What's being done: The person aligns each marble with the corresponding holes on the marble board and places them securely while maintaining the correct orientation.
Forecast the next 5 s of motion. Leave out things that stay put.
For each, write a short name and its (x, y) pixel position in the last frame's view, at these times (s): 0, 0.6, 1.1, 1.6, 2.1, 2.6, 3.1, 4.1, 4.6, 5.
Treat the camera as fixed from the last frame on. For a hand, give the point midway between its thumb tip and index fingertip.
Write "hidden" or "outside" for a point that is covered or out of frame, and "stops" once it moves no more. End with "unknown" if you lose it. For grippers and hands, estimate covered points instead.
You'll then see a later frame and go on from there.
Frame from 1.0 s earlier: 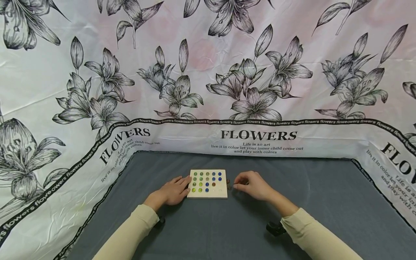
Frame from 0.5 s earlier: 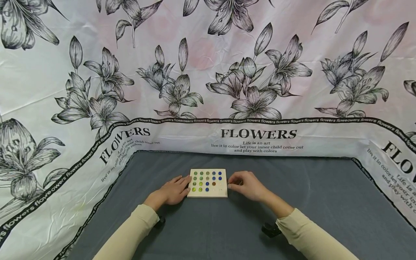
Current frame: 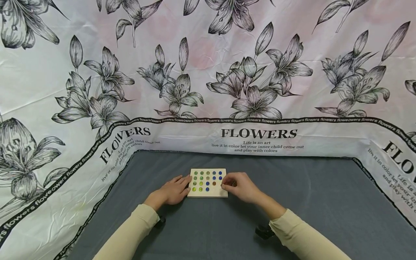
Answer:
dark red glass marble: (222, 185) (217, 188) stops
right hand: (224, 186) (219, 188) (217, 187) (217, 188) (218, 187) (226, 185) (236, 180) (234, 177) stops

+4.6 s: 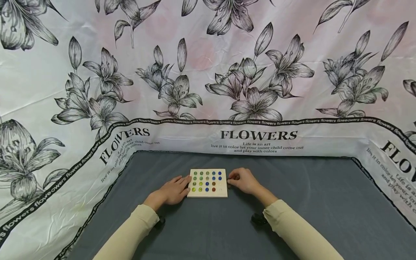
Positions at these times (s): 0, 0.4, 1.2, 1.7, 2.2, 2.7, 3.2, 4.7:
dark red glass marble: (229, 181) (229, 180) (230, 180) (224, 182) (220, 185) stops
right hand: (231, 179) (232, 179) (232, 179) (226, 182) (223, 185) (224, 185) (232, 185) (235, 185)

